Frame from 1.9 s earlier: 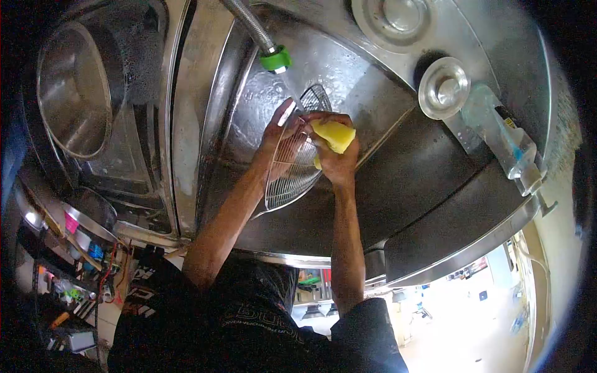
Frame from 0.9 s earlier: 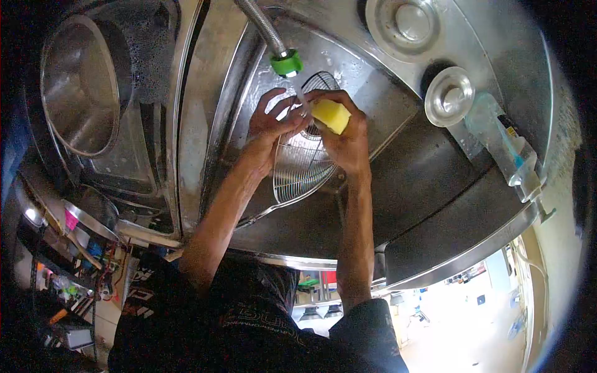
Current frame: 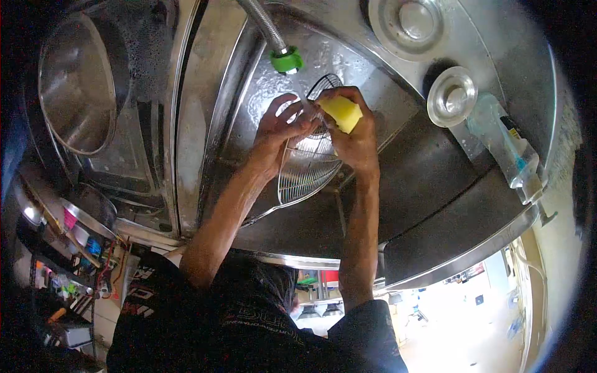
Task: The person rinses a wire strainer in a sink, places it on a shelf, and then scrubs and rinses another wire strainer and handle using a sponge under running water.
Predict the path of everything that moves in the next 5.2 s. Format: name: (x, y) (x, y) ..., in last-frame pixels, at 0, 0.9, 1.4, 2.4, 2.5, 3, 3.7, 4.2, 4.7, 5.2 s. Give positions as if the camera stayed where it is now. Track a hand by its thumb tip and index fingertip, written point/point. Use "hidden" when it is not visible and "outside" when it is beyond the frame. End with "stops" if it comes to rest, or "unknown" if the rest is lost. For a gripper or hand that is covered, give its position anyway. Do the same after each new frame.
wire strainer with wooden handle: (308, 156) (309, 150) (309, 152) (308, 144) (305, 144) (333, 157) (340, 183) (321, 217) (304, 246) (286, 248)
yellow sponge: (341, 113) (349, 116) (340, 110) (375, 122) (330, 123) (290, 152) (324, 234) (373, 259) (351, 281) (389, 240)
left hand: (306, 127)/(295, 96) (314, 131)/(301, 91) (313, 132)/(297, 86) (301, 109)/(306, 98) (298, 102)/(308, 101) (295, 100)/(325, 108) (328, 180)/(327, 152) (269, 252)/(258, 245) (237, 303)/(228, 290) (215, 310)/(204, 295)
right hand: (326, 113)/(331, 100) (330, 115)/(346, 99) (328, 111)/(336, 92) (369, 124)/(371, 117) (339, 127)/(338, 116) (315, 153)/(309, 129) (326, 249)/(336, 240) (368, 262)/(381, 262) (336, 285)/(359, 283) (352, 252)/(378, 241)

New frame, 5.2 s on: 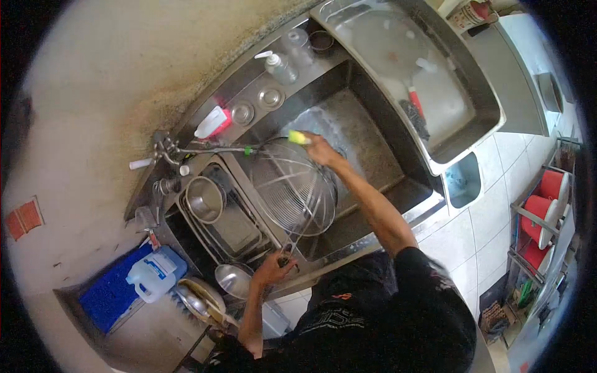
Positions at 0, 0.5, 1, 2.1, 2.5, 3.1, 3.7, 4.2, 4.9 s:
wire strainer with wooden handle: (294, 189) (300, 194) (313, 194) (301, 178) (299, 184) (300, 175) (315, 156) (277, 118) (455, 174)
yellow sponge: (298, 138) (292, 131) (343, 177) (287, 152) (247, 166) (322, 174) (274, 134) (471, 194) (461, 189)
left hand: (295, 263)/(289, 259) (298, 266)/(290, 257) (305, 269)/(299, 266) (287, 273)/(294, 255) (281, 278)/(291, 260) (277, 265)/(284, 249) (299, 256)/(305, 238) (282, 234)/(280, 212) (316, 219)/(319, 189)
right hand: (300, 158)/(286, 144) (299, 144)/(287, 137) (357, 189)/(348, 176) (294, 164)/(297, 155) (256, 168)/(252, 155) (315, 196)/(312, 189) (284, 141)/(275, 133) (474, 191)/(477, 187) (316, 230)/(256, 214)

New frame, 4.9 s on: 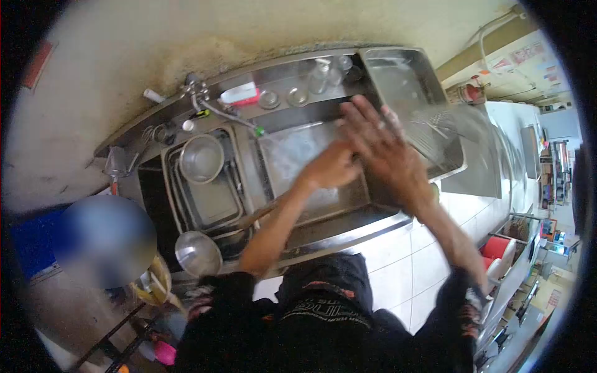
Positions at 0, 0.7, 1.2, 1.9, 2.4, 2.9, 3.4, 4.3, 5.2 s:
wire strainer with wooden handle: (448, 145) (377, 253) (361, 213) (357, 205) (346, 196) (346, 185) (344, 188) (345, 192) (343, 210)
left hand: (359, 166)/(365, 146) (304, 182)/(295, 175) (290, 141)/(293, 141) (263, 138)/(269, 137) (273, 135)/(267, 135) (251, 124)/(252, 123) (253, 122)/(255, 120) stops
right hand: (373, 162)/(349, 132) (378, 213)/(383, 204) (330, 184)/(335, 173) (327, 187)/(333, 173) (323, 177)/(332, 166) (303, 158)/(309, 157) (315, 170)/(314, 165) (315, 174)/(314, 158) (316, 167)/(317, 174)

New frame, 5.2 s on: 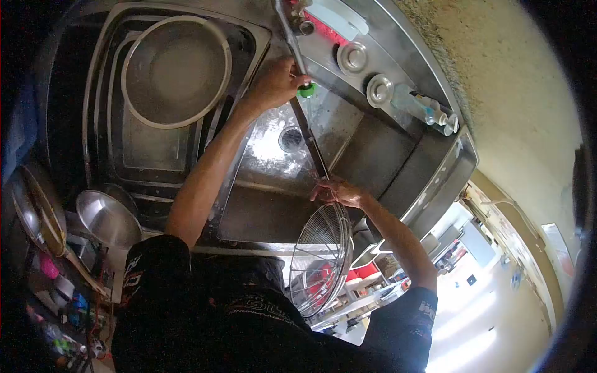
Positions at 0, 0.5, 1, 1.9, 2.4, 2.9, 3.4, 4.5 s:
wire strainer with wooden handle: (321, 256) (333, 292) (341, 332) (302, 212) (314, 185) (300, 154) (303, 163) (295, 163)
flexible faucet spout with green nozzle: (292, 42) (289, 42) (289, 42) (289, 42) (289, 42) (280, 31) (277, 27) (286, 35)
left hand: (308, 78)/(302, 70) (312, 114)/(299, 96) (292, 342)/(305, 321) (314, 364)/(322, 363) outside (298, 122)/(314, 106) (305, 100)/(324, 91) (318, 119)/(316, 115)
right hand: (321, 182)/(312, 183) (344, 231)/(345, 212) (382, 324)/(406, 317) (278, 307)/(278, 298) (291, 273)/(291, 269) (314, 256)/(320, 250) (341, 254)/(342, 247) (365, 252)/(369, 242)

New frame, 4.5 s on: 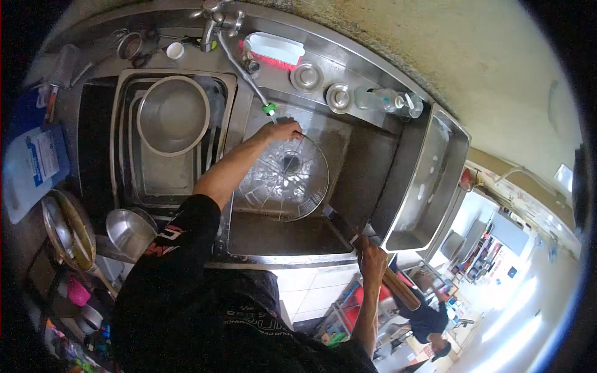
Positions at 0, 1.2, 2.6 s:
wire strainer with wooden handle: (284, 177) (296, 170) (298, 162)
left hand: (299, 138)/(298, 135) (287, 132)/(291, 131) (281, 133)/(291, 134)
right hand: (364, 248)/(365, 238) (408, 162)/(405, 159) (402, 143)/(394, 136)

